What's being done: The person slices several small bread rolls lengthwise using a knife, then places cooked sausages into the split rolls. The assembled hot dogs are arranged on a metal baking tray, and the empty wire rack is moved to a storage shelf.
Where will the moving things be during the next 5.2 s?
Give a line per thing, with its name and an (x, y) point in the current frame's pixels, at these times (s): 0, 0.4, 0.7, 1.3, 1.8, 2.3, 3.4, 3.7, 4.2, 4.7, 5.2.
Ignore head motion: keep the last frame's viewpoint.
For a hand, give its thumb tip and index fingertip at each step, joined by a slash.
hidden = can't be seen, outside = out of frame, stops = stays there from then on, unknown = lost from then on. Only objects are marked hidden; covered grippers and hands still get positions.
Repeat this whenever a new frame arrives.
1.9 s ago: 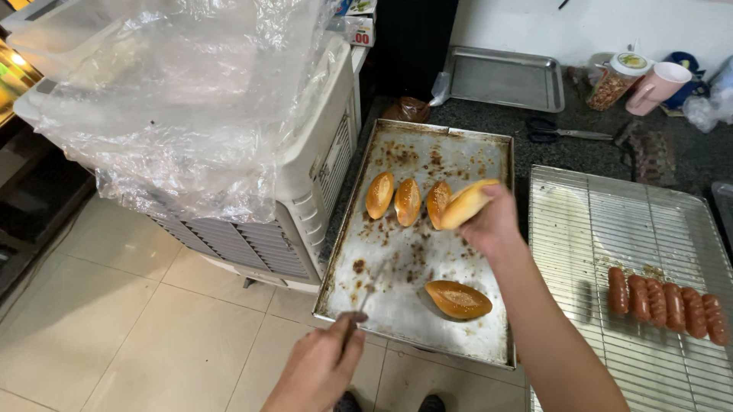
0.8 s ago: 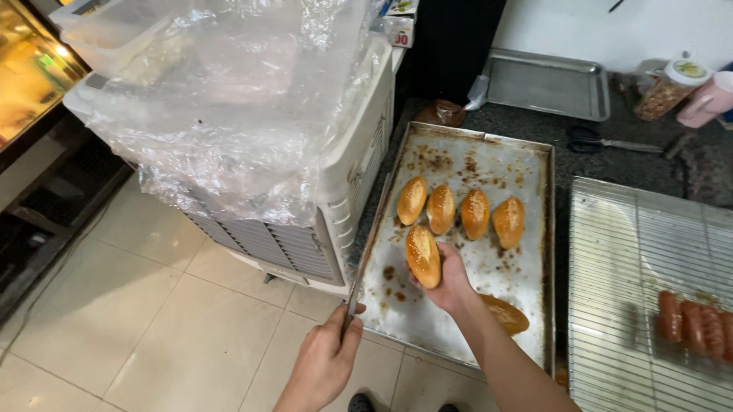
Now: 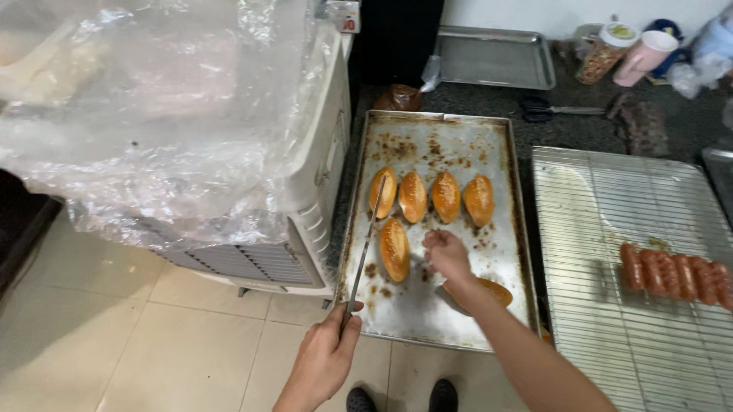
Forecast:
long bread knife: (365, 252) (415, 255) (417, 261) (441, 224) (516, 207) (502, 218) (502, 219) (500, 228) (506, 259) (511, 260) (504, 290)
sesame bread roll: (487, 294) (481, 304) (478, 326) (531, 240) (535, 229) (523, 232) (513, 231) (511, 235) (532, 227) (530, 229) (539, 212)
left hand: (356, 317)/(357, 307) (405, 314)/(403, 309) (415, 319)/(411, 312) (445, 304)/(435, 290) (526, 290)/(506, 280) (521, 291)/(500, 293) (518, 297)/(496, 298) (516, 301)/(496, 302) (520, 318)/(498, 317) (527, 321)/(507, 322) (501, 355)/(486, 340)
right hand: (431, 235)/(427, 238) (475, 271)/(475, 279) (459, 306)/(460, 305) (529, 211)/(488, 211) (533, 186)/(489, 189) (520, 186)/(482, 192) (520, 190)/(484, 196) (523, 190)/(486, 196) (537, 190)/(503, 196) (541, 191)/(511, 196) (549, 187)/(516, 183)

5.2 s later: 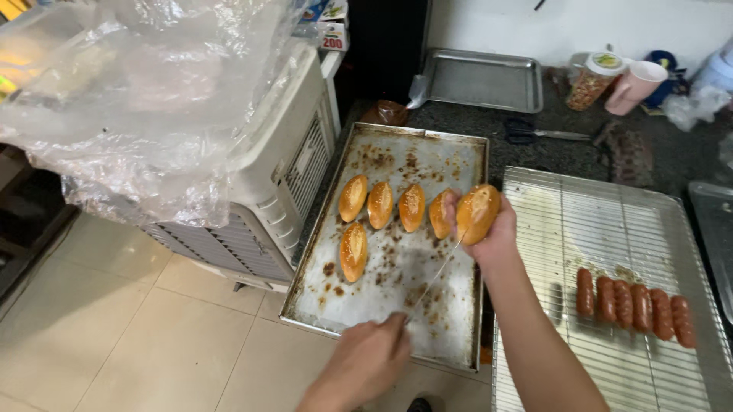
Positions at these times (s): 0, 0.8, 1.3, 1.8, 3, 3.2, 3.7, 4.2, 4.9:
long bread knife: (432, 284) (313, 264) (453, 269) outside outside stops
sesame bread roll: (478, 214) (393, 255) (384, 254) (384, 254) (384, 254) (384, 254) (384, 254) (388, 250) (532, 296)
left hand: (405, 337)/(400, 325) (282, 317)/(288, 306) (409, 311)/(408, 281) outside outside outside (423, 330)/(397, 321) (409, 265)/(367, 238) (542, 310)/(512, 254)
right hand: (497, 193)/(465, 187) (413, 229)/(421, 227) (653, 342)/(655, 337) outside outside outside (647, 297)/(620, 299) (529, 275)/(515, 278) (546, 293)/(542, 262)

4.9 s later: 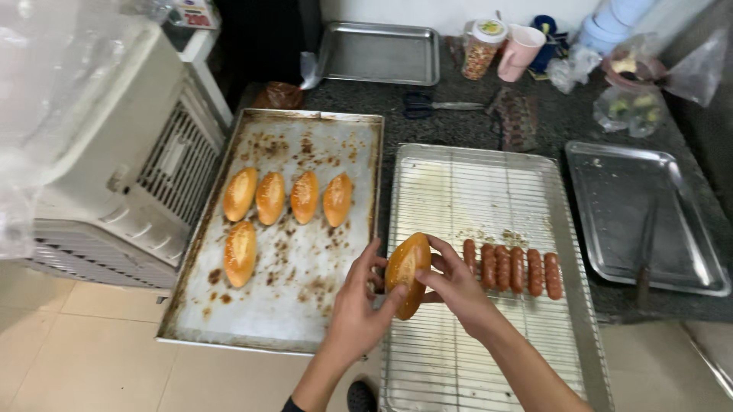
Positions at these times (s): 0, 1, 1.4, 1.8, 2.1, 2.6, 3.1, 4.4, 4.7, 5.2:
sesame bread roll: (239, 253) (239, 253) (239, 253) (239, 253) (239, 253) (239, 253) (239, 253) (239, 253) (244, 240) (267, 235)
sesame bread roll: (408, 275) (566, 284) (551, 280) (539, 280) (522, 284) (512, 293) (508, 287) (338, 253) (336, 262) (336, 262)
scored cooked sausage: (470, 256) (470, 256) (466, 255) (461, 255) (506, 274) (524, 285) (520, 288) (337, 252) (338, 260) (338, 260)
left hand: (405, 290)/(375, 237) (467, 262)/(454, 260) (477, 270)/(463, 263) (467, 269)/(454, 273) (506, 282)/(503, 285) (528, 306)/(522, 293) (531, 310)/(514, 289) (357, 271)/(318, 227) (267, 254)/(218, 221) (275, 256)/(223, 212)
right hand: (417, 270)/(420, 237) (589, 277)/(581, 258) (580, 273)/(569, 257) (566, 275)/(556, 258) (547, 280)/(534, 260) (537, 288)/(521, 264) (537, 291)/(516, 265) (394, 239)/(391, 236) (373, 230)/(368, 227) (349, 241)/(347, 236)

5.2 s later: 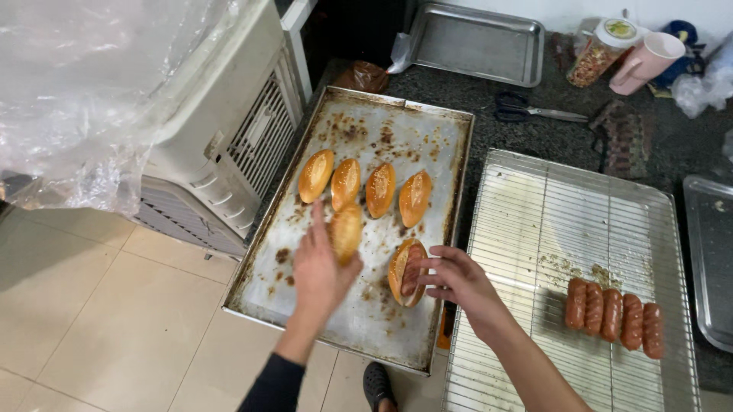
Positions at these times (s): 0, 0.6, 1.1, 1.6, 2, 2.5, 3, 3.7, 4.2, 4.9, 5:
sesame bread roll: (345, 232) (513, 313) (614, 357) (654, 355) (651, 348) (625, 344) (632, 345) (609, 330) (483, 306) (370, 253) (370, 254)
scored cooked sausage: (576, 303) (576, 303) (576, 303) (571, 303) (554, 296) (632, 330) (652, 345) (609, 326) (481, 313) (369, 253) (369, 254)
left hand: (353, 258)/(311, 204) (554, 342)/(517, 275) (656, 386)/(621, 318) (594, 321)/(581, 307) (577, 316)/(552, 309) (653, 355)/(641, 351) (690, 384)/(661, 356) (673, 373)/(651, 352) (530, 352)/(478, 272) (384, 272)/(352, 226) (382, 267)/(346, 223)
right hand: (438, 260)/(431, 251) (540, 328)/(536, 294) (661, 374)/(639, 339) (717, 369)/(695, 346) (712, 363)/(690, 338) (681, 360)/(663, 329) (669, 364)/(650, 325) (668, 354)/(641, 314) (519, 325)/(498, 291) (459, 256)/(451, 247) (456, 240)/(450, 232)

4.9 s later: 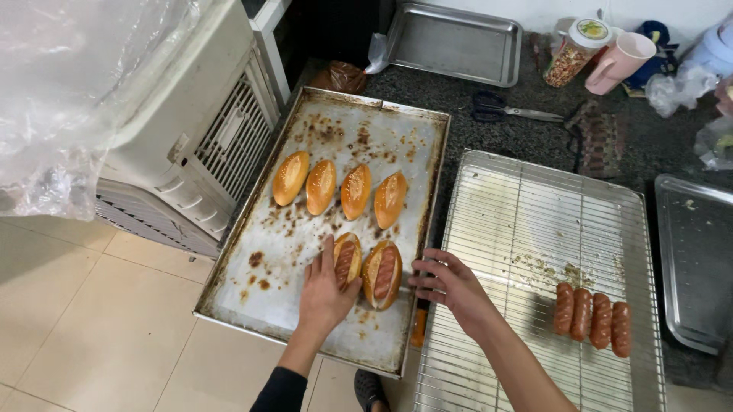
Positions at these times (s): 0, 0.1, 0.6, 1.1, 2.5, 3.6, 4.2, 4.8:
sesame bread roll: (389, 199) (389, 199) (390, 201) (391, 200) (663, 368) (618, 352) (597, 357) (596, 354)
scored cooked sausage: (564, 308) (564, 308) (564, 308) (564, 308) (559, 314) (570, 315) (605, 350) (589, 345)
left hand: (359, 280)/(325, 235) (356, 276)/(318, 233) (324, 248)/(285, 212) (352, 230)/(332, 197) (572, 323)/(548, 317) (582, 332)/(563, 325) (618, 375)/(596, 356) (600, 364)/(588, 345)
right hand: (431, 262)/(425, 254) (429, 246)/(424, 238) (391, 194)/(404, 195) (402, 197)/(408, 186) (693, 368)/(669, 350) (641, 353)/(631, 334) (610, 356)/(598, 327) (607, 349)/(589, 320)

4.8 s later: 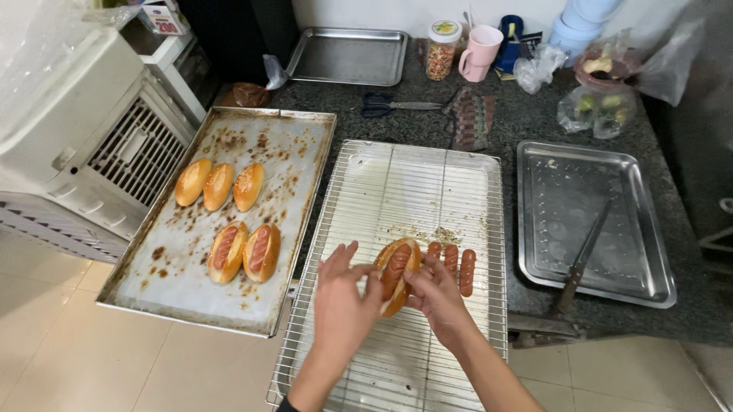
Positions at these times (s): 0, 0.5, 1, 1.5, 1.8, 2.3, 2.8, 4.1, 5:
sesame bread roll: (396, 276) (256, 261) (189, 235) (187, 241) stops
sesame bread roll: (247, 187) (247, 187) (247, 187) (247, 187) (243, 183) (219, 179) (257, 217) (479, 281) (429, 282)
scored cooked sausage: (394, 270) (243, 262) (182, 232) stops
scored cooked sausage: (433, 253) (433, 253) (433, 253) (433, 253) (433, 253) (433, 253) (433, 253) (411, 258) (423, 276)
left hand: (376, 276)/(375, 265) (259, 284)/(214, 227) (195, 253)/(165, 209) (169, 223)/(138, 201) (160, 210)/(139, 188) (156, 206)/(145, 185) (250, 225)/(240, 188) (418, 268)/(403, 268) (420, 292)/(416, 283)
right hand: (408, 271)/(418, 256) (265, 265)/(273, 248) (255, 222)/(256, 220) (249, 172)/(268, 172) (248, 177)/(264, 181) (225, 176)/(244, 167) (285, 223)/(294, 203) (491, 278)/(491, 268) (437, 282)/(436, 262)

